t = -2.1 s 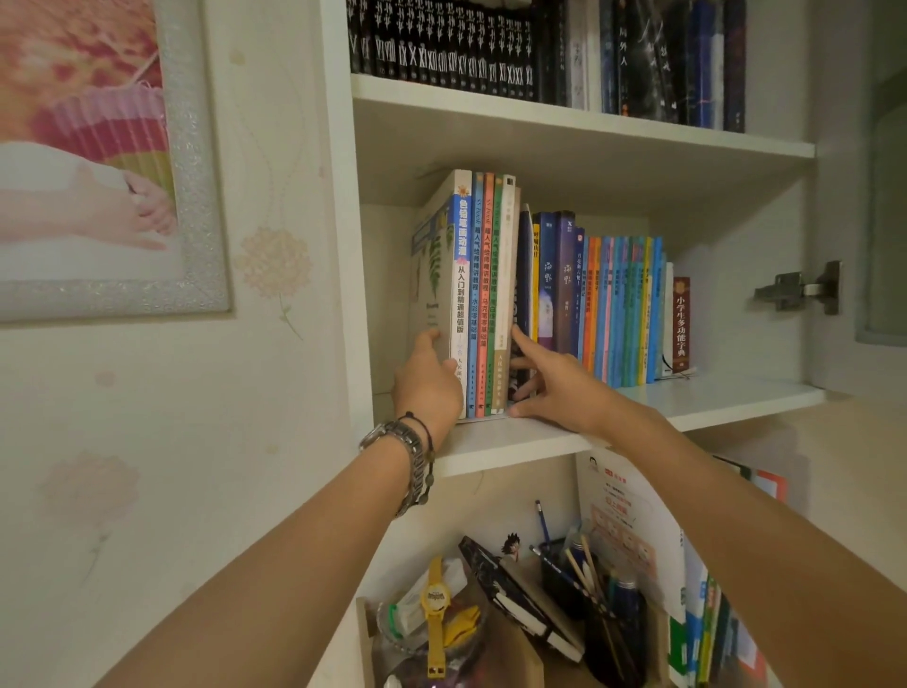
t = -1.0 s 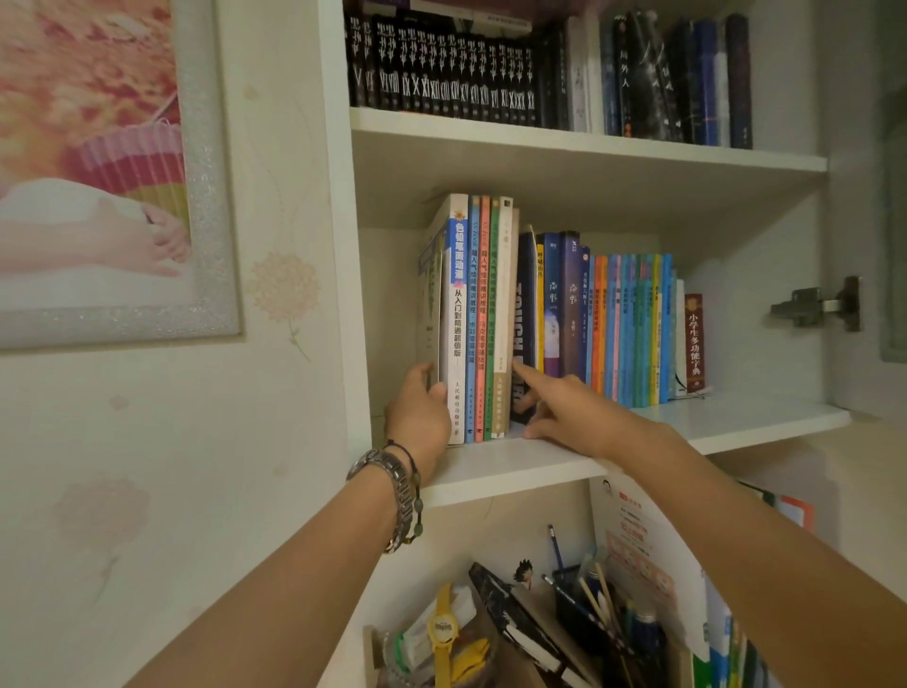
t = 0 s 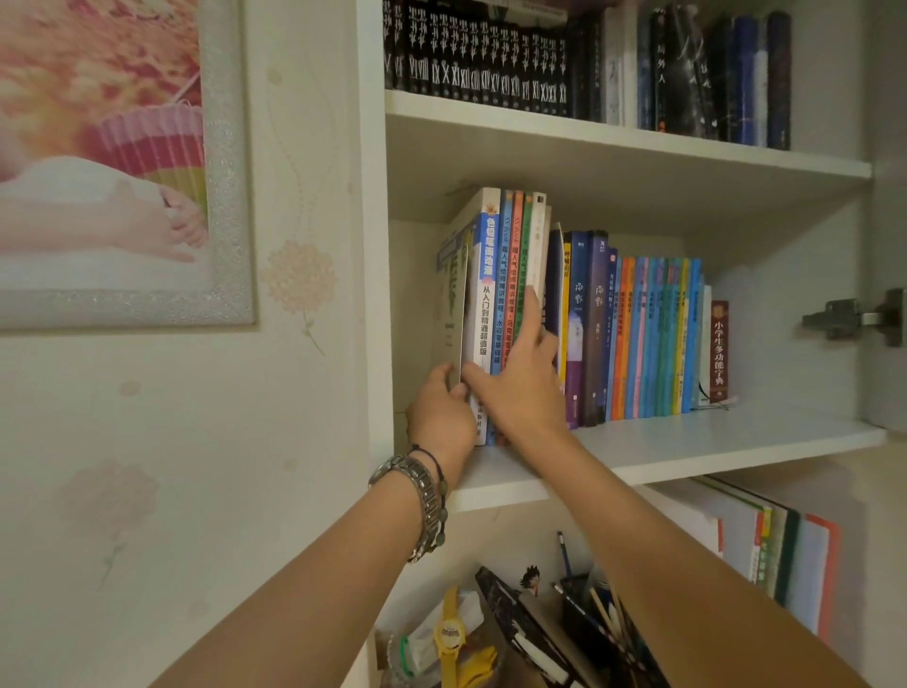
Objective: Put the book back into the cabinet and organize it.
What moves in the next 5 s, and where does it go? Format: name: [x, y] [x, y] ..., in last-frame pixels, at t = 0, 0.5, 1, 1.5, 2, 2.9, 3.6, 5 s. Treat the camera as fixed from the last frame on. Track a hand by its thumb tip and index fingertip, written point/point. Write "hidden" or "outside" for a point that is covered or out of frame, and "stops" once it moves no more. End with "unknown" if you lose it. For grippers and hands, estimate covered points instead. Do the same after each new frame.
left hand: [457, 384]/[455, 358] [442, 384]/[444, 355] [440, 386]/[463, 374] [438, 385]/[460, 377] [455, 385]/[463, 380] [490, 387]/[458, 354] [494, 388]/[457, 348] [580, 381]/[593, 344]
right hand: [462, 360]/[534, 282] [483, 347]/[539, 282] [486, 346]/[547, 281] [466, 399]/[551, 287] [467, 389]/[534, 290] [500, 406]/[533, 328] [518, 410]/[532, 333] [606, 387]/[605, 337]

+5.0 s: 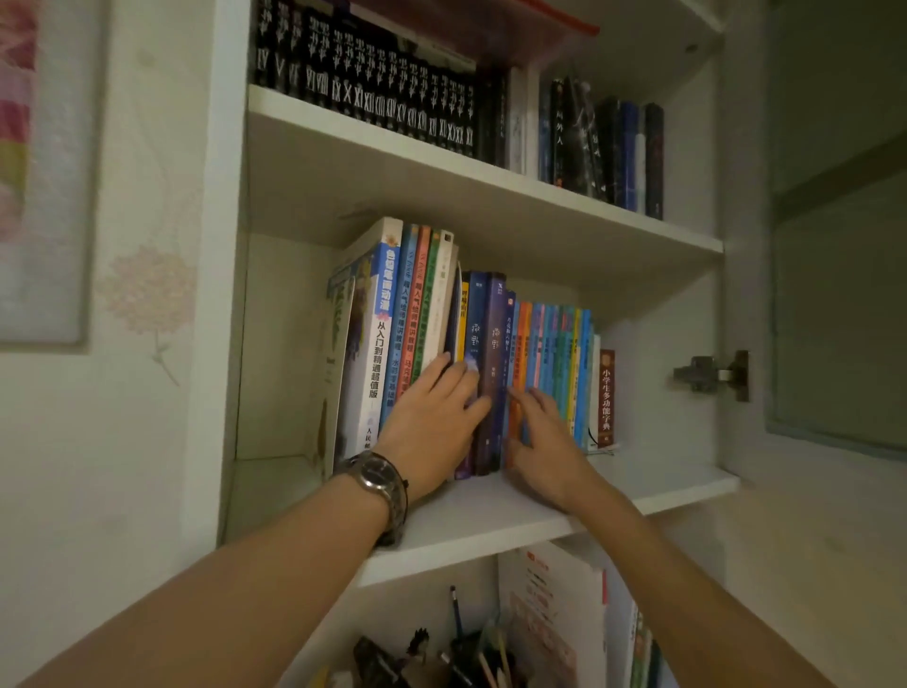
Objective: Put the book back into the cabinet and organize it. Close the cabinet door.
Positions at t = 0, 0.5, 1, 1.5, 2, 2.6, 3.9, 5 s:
white cabinet door with glass panes: [825, 255] [825, 255] [825, 255] [825, 255] [825, 255] outside outside [537, 198]
left hand: [472, 426]/[488, 387] [470, 425]/[493, 379] [479, 445]/[495, 389] [616, 513]/[597, 488] outside unknown
right hand: [500, 434]/[501, 380] [496, 445]/[502, 380] [568, 478]/[562, 464] [746, 643]/[725, 627] unknown

